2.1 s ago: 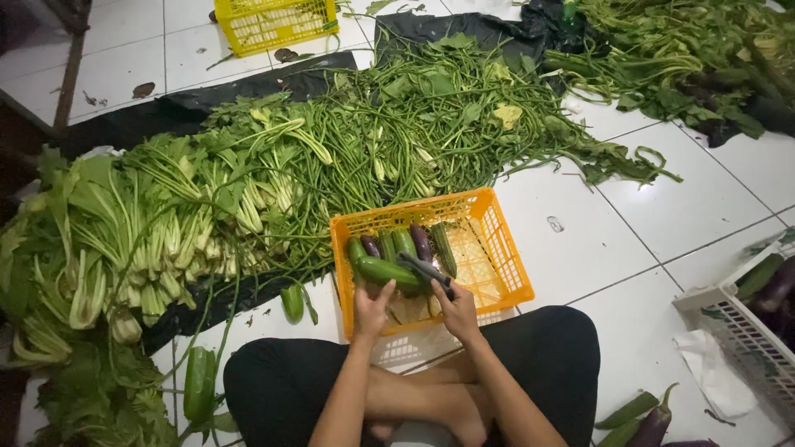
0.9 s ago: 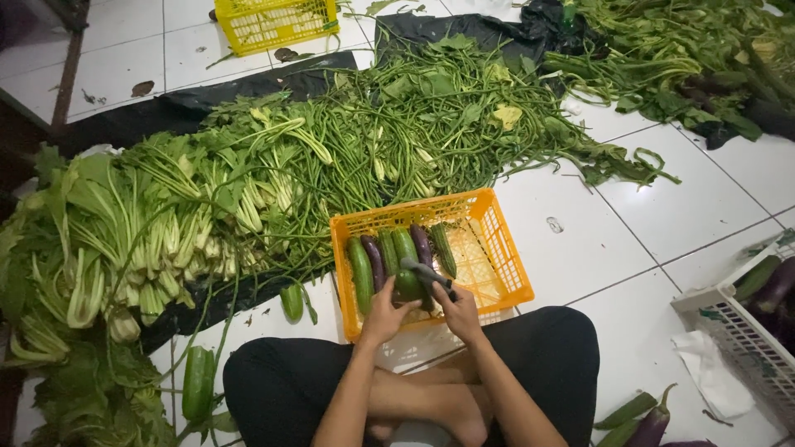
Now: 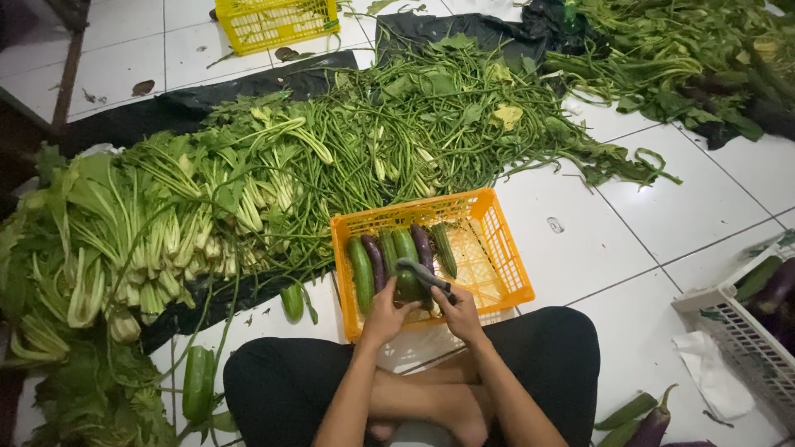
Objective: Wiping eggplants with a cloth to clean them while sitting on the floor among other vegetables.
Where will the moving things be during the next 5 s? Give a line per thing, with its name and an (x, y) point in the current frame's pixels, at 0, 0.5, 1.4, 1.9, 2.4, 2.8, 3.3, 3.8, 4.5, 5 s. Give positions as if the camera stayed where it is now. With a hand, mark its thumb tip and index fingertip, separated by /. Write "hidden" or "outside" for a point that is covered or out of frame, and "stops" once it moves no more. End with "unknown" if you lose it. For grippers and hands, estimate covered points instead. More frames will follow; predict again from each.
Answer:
green eggplant: (409, 286) (408, 285) (408, 284) (408, 284) (401, 278) (404, 282) (385, 269) (385, 268) (396, 276) (396, 279)
left hand: (423, 303)/(405, 279) (418, 304)/(408, 280) (418, 304)/(402, 280) (421, 304)/(401, 279) (418, 289)/(398, 271) (418, 299)/(393, 277) (385, 256)/(353, 265) (388, 261)/(356, 265) (409, 293)/(377, 264) (411, 294)/(386, 272)
right hand: (432, 285)/(438, 310) (426, 288)/(435, 307) (428, 289)/(427, 300) (426, 291)/(425, 295) (430, 287)/(429, 301) (429, 288)/(426, 300) (425, 293)/(430, 306) (418, 301)/(427, 300) (434, 287)/(434, 285) (442, 280)/(435, 284)

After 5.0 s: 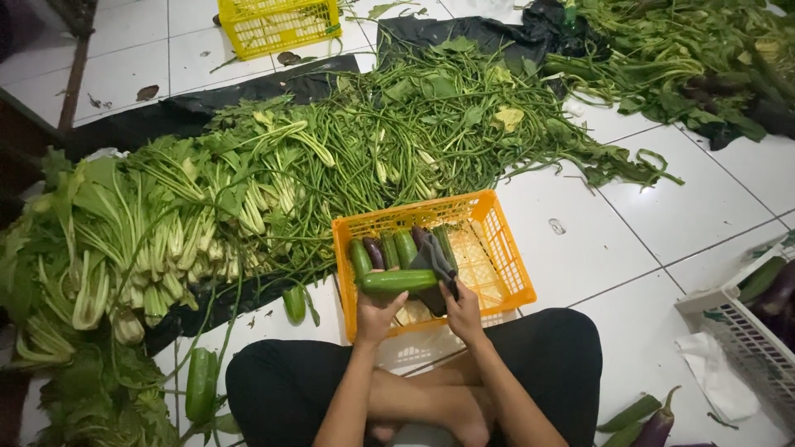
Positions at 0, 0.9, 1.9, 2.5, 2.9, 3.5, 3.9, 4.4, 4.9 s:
green eggplant: (397, 281) (408, 289) stops
dark grey cloth: (435, 264) (424, 277) stops
left hand: (412, 296)/(387, 273) (426, 305)/(403, 277) (421, 311)/(413, 284) stops
right hand: (443, 282)/(437, 286) (442, 301)/(428, 295) (431, 296)/(431, 301) (431, 294)/(425, 294) stops

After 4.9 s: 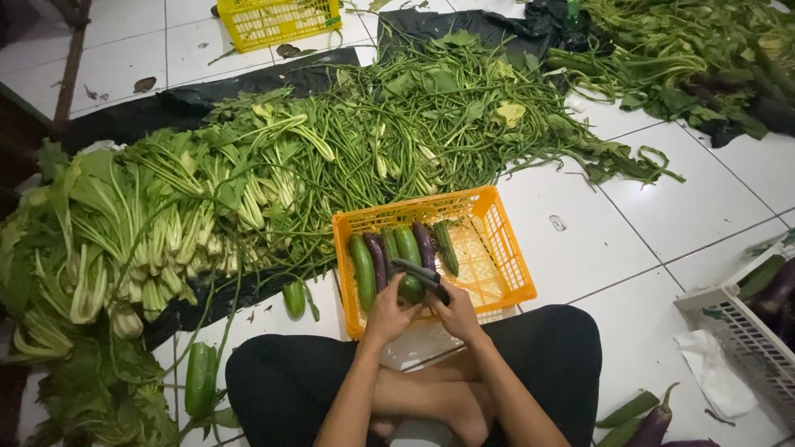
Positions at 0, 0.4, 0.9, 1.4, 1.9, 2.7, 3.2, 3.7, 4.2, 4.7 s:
dark grey cloth: (422, 274) (423, 275) (423, 277) (424, 274) (427, 275) (426, 276) (421, 276) (430, 257) (434, 257) (421, 255)
left hand: (418, 311)/(409, 282) (416, 308)/(409, 281) (423, 307)/(414, 280) (417, 291)/(394, 269) (428, 305)/(412, 276) (420, 305)/(415, 278) (424, 306)/(415, 289) (427, 299)/(411, 267) (423, 294)/(412, 265) (414, 287)/(403, 260)
right hand: (430, 296)/(426, 290) (433, 296)/(426, 284) (437, 299)/(430, 290) (437, 292)/(424, 287) (438, 289)/(432, 298) (432, 290)/(433, 305) (422, 287)/(432, 300) (436, 268)/(432, 269) (436, 274)/(438, 251) (429, 272)/(424, 252)

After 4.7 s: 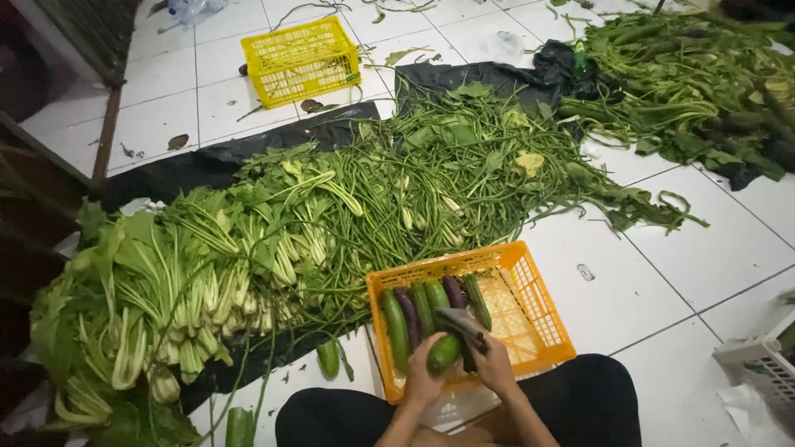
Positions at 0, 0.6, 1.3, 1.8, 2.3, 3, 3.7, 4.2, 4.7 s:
dark grey cloth: (461, 325) (456, 328) (462, 331) (461, 331) (457, 337) stops
left hand: (457, 362)/(446, 334) (450, 364)/(445, 336) (458, 368)/(448, 338) (457, 366)/(446, 337) (455, 369)/(450, 358) (450, 374)/(447, 362) (458, 374)/(447, 363) (448, 376)/(443, 367) (465, 369)/(454, 348)
right hand: (469, 343)/(464, 323) (458, 351)/(453, 326) (464, 348)/(459, 331) (464, 349)/(458, 333) (464, 362)/(454, 338) (470, 357)/(458, 338) (467, 358)/(458, 351) (465, 366)/(457, 344) (466, 354)/(460, 335)

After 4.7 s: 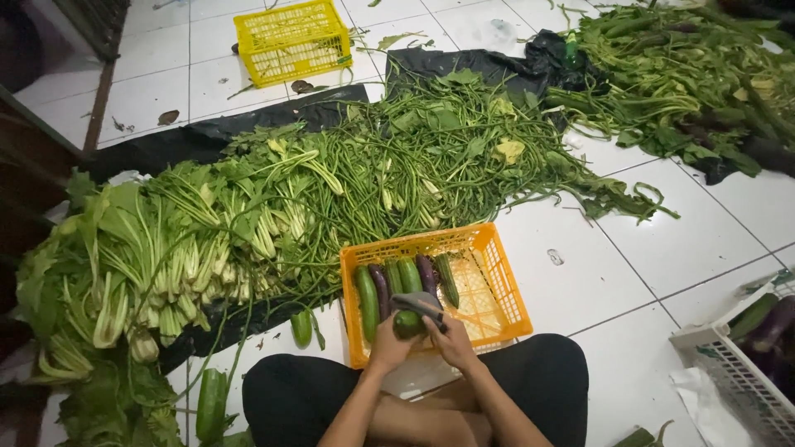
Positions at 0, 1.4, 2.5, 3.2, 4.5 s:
left hand: (425, 336)/(415, 318) (416, 342)/(411, 334) stops
right hand: (424, 321)/(419, 304) (427, 317)/(431, 334) (423, 329)/(415, 309) stops

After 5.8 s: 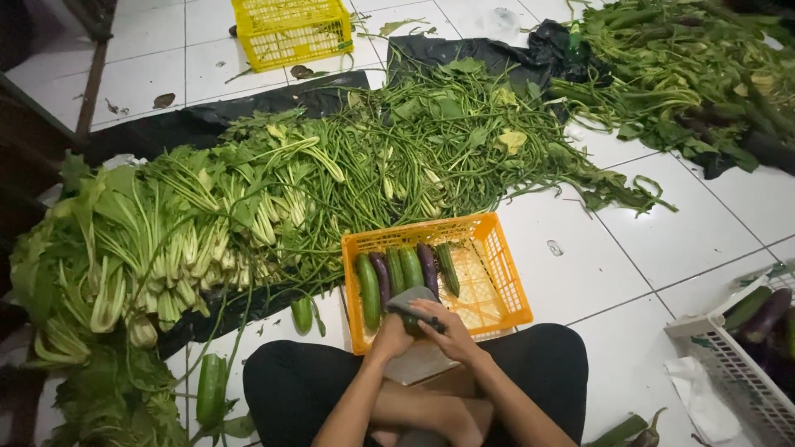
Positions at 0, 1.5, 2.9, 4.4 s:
left hand: (413, 327)/(414, 327) (412, 330)/(413, 311) (411, 333)/(406, 321) (421, 328)/(414, 323)

